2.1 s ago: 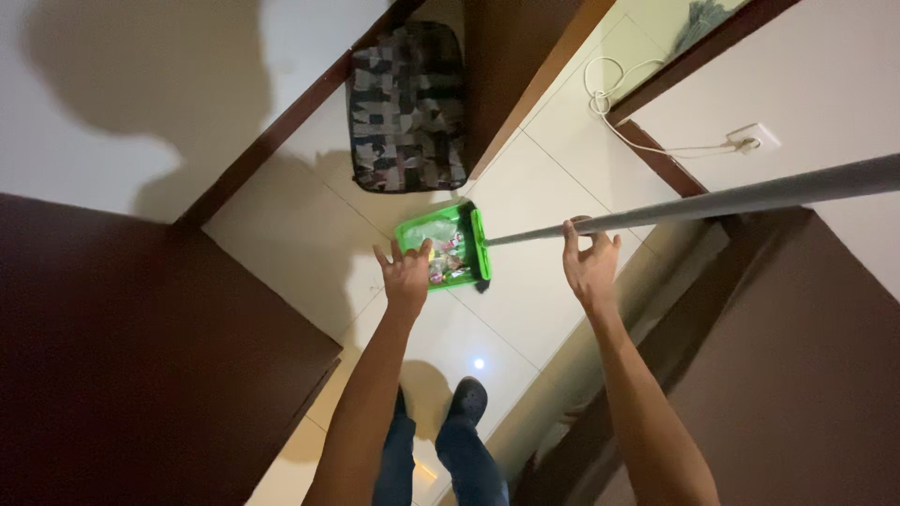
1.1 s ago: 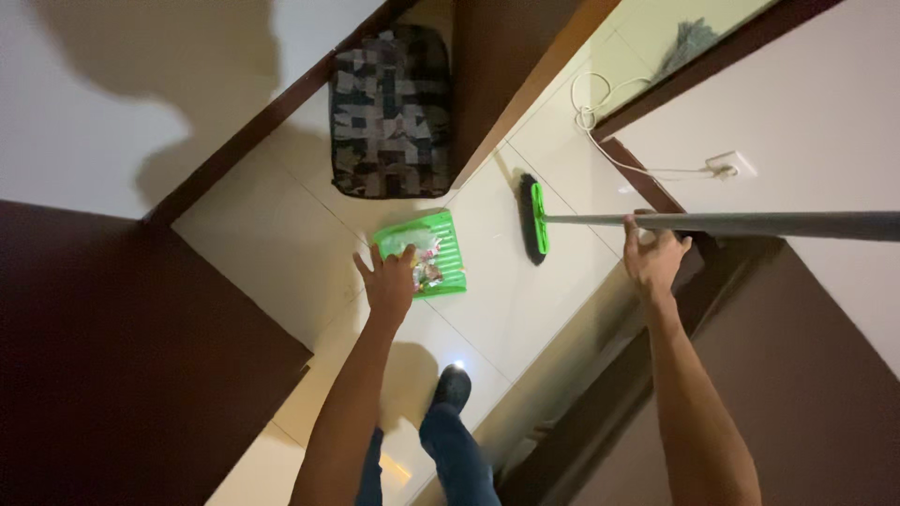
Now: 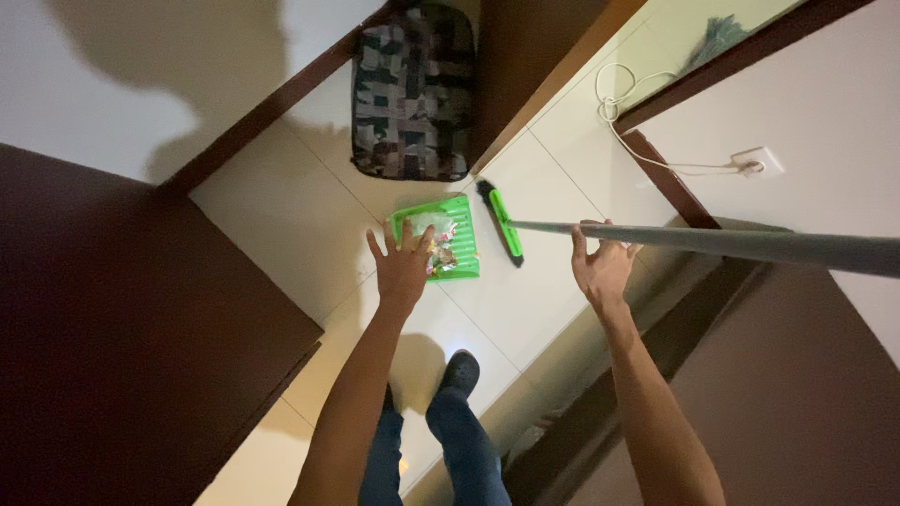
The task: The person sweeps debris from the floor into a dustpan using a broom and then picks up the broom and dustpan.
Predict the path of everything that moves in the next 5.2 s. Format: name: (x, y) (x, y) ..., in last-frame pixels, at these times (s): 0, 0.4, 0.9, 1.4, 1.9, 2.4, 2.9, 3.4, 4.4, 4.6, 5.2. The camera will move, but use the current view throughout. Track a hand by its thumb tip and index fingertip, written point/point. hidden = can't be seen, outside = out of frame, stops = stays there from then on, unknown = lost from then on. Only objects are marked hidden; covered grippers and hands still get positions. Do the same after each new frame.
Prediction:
green broom with grey handle: (605, 232) (617, 251) (698, 287) (739, 336) (695, 313) (683, 308) (704, 252) (687, 243) (651, 240) (687, 243) (715, 240)
green dustpan with yellow handle: (436, 240) (445, 247) (488, 254) (534, 245) (538, 232) (519, 233) (477, 199) (455, 189) (463, 200) (470, 203) (502, 205)
left hand: (431, 255)/(431, 227) (437, 270)/(451, 237) (495, 274)/(501, 242) (513, 239)/(528, 223) (523, 231)/(537, 220) (481, 228)/(507, 212) (448, 181)/(460, 164) (407, 179)/(418, 161) (428, 198)/(440, 180) (436, 201)/(450, 183) (472, 214)/(486, 192)
right hand: (572, 225)/(583, 222) (602, 246)/(604, 246) (684, 283)/(688, 282) (732, 326)/(737, 337) (688, 301)/(686, 314) (678, 297)/(678, 315) (700, 245)/(697, 245) (680, 238)/(680, 247) (644, 232)/(644, 241) (682, 236)/(680, 246) (702, 237)/(702, 238)

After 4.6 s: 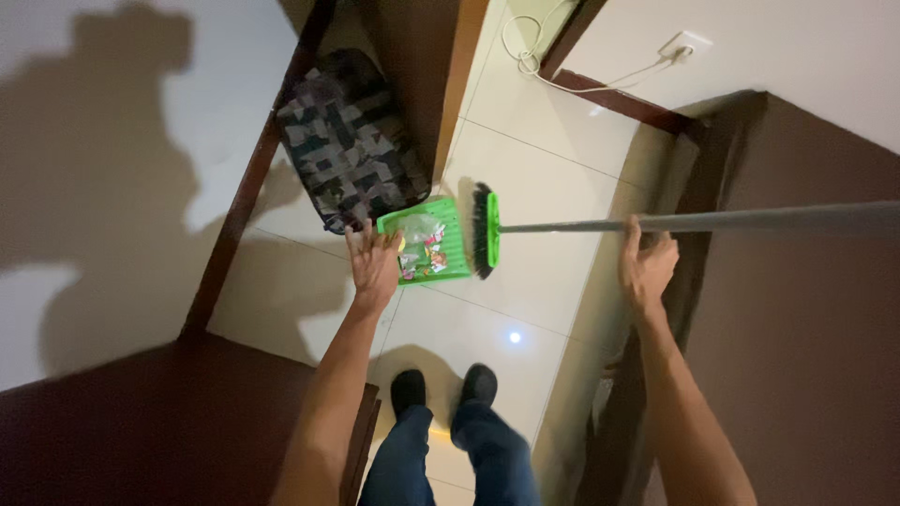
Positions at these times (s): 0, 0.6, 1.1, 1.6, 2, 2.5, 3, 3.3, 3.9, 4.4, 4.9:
green broom with grey handle: (640, 224) (667, 210) (634, 198) (671, 253) (750, 321) (813, 332) (806, 315) (783, 299) (756, 283) (758, 303) (746, 290)
green dustpan with yellow handle: (425, 242) (459, 235) (465, 226) (486, 247) (516, 278) (608, 235) (641, 212) (638, 198) (648, 163) (665, 180) (665, 180)
left hand: (391, 253)/(399, 230) (430, 253)/(436, 228) (450, 241)/(451, 219) (467, 269)/(478, 245) (487, 277)/(511, 248) (563, 200)/(589, 186) (618, 175)/(637, 170) (626, 166)/(648, 167) (649, 128)/(666, 127) (641, 197)/(684, 173) (772, 312)/(797, 274)
right hand: (631, 220)/(635, 226) (653, 211)/(655, 209) (609, 197)/(615, 194) (652, 255)/(669, 246) (730, 316)/(756, 308) (790, 324)/(800, 327) (776, 300)/(813, 295) (748, 285)/(770, 288) (727, 267)/(739, 271) (727, 279)/(738, 286) (670, 289)/(692, 283)

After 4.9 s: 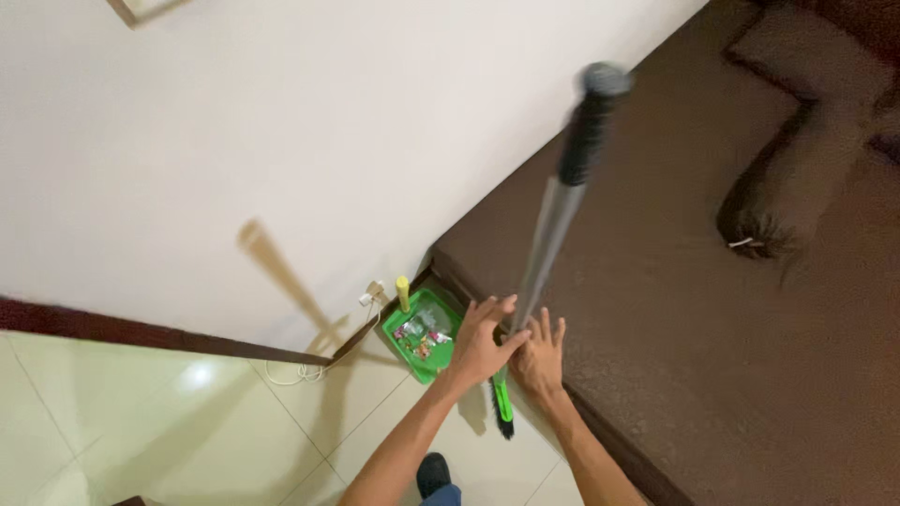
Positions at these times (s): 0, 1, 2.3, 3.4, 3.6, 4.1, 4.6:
green broom with grey handle: (522, 316) (529, 322) (584, 416) outside outside outside outside
left hand: (526, 333)/(512, 299) (535, 330)/(518, 309) (577, 403)/(554, 401) (593, 492)/(566, 500) (578, 505)/outside outside outside
right hand: (509, 348)/(513, 329) (548, 309)/(559, 272) (612, 418)/(604, 401) (632, 495)/(599, 475) (618, 498)/(595, 479) outside/(568, 500) outside/(608, 499)

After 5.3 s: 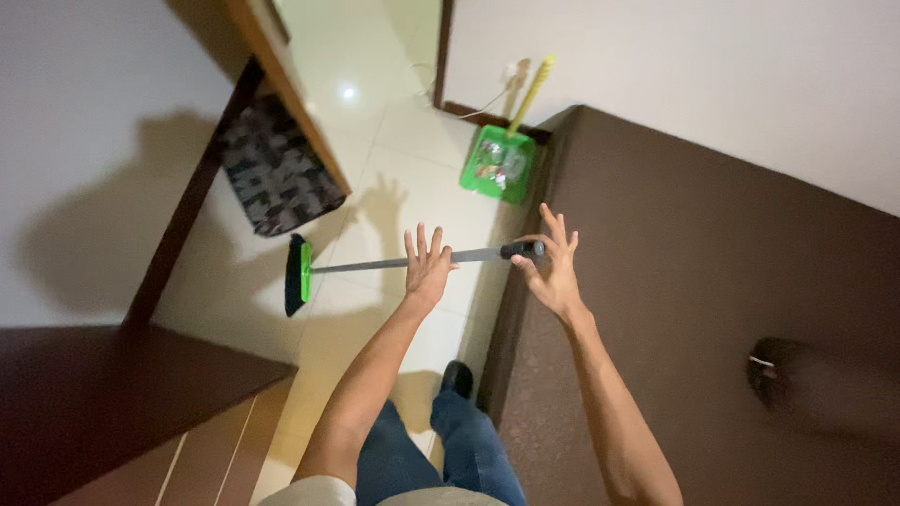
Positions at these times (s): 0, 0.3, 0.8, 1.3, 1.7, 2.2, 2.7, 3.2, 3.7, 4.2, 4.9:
green broom with grey handle: (429, 260) (493, 251) (504, 257) (382, 276) (285, 276) (297, 263) (407, 269) (498, 290) (449, 267) (333, 204) (324, 192)
left hand: (456, 267)/(444, 252) (514, 254)/(506, 240) (522, 259)/(517, 242) (416, 269)/(406, 260) (329, 274)/(320, 255) (338, 270)/(332, 261) (438, 274)/(428, 261) (515, 283)/(505, 266) (475, 257)/(468, 247) (364, 211)/(362, 201) (356, 213)/(356, 204)
right hand: (513, 260)/(517, 246) (585, 253)/(593, 238) (607, 254)/(614, 246) (472, 263)/(478, 248) (347, 264)/(357, 253) (362, 264)/(371, 252) (488, 262)/(491, 253) (588, 282)/(590, 271) (544, 250)/(554, 235) (401, 197)/(413, 186) (392, 204)/(399, 193)

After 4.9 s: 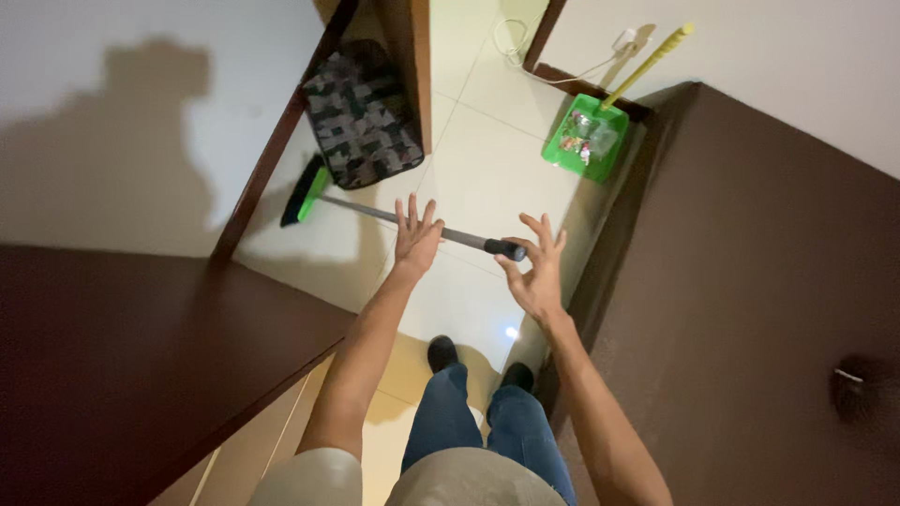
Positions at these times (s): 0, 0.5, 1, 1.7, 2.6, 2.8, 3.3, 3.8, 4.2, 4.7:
green broom with grey handle: (413, 225) (494, 278) (605, 309) (567, 290) (523, 311) (551, 330) (652, 368) (630, 311) (557, 238) (551, 224)
left hand: (437, 240)/(437, 229) (515, 285)/(505, 271) (609, 306)/(603, 297) (569, 292)/(576, 279) (539, 321)/(533, 305) (557, 334)/(557, 323) (636, 364)/(649, 349) (624, 311)/(634, 298) (553, 252)/(559, 246) (553, 262)/(566, 229)
right hand: (496, 260)/(503, 246) (600, 309)/(604, 296) (730, 365)/(736, 349) (691, 340)/(698, 330) (624, 364)/(629, 353) (658, 389)/(665, 378) (789, 449)/(792, 440) (753, 392)/(760, 385) (626, 324)/(641, 316) (590, 301)/(602, 285)

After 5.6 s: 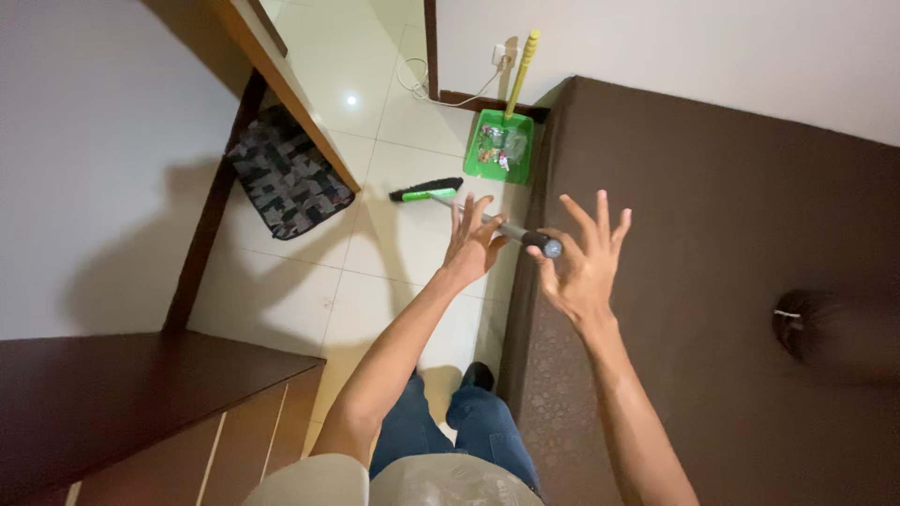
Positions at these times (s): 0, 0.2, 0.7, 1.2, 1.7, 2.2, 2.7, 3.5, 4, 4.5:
green broom with grey handle: (481, 218) (480, 221) (425, 191) (389, 144) (380, 144) (364, 170) (380, 229) (432, 308) (421, 250) (354, 195)
left hand: (505, 240)/(506, 218) (502, 238)/(505, 222) (449, 214)/(456, 201) (406, 176)/(417, 158) (403, 186)/(405, 164) (402, 216)/(401, 195) (411, 261)/(414, 240) (446, 330)/(467, 309) (444, 274)/(457, 260) (382, 223)/(389, 210)
right hand: (532, 245)/(543, 232) (530, 253)/(540, 237) (462, 236)/(466, 222) (431, 201)/(429, 177) (414, 202)/(412, 179) (422, 239)/(406, 214) (422, 290)/(419, 266) (495, 385)/(487, 367) (489, 326)/(478, 301) (401, 261)/(393, 241)

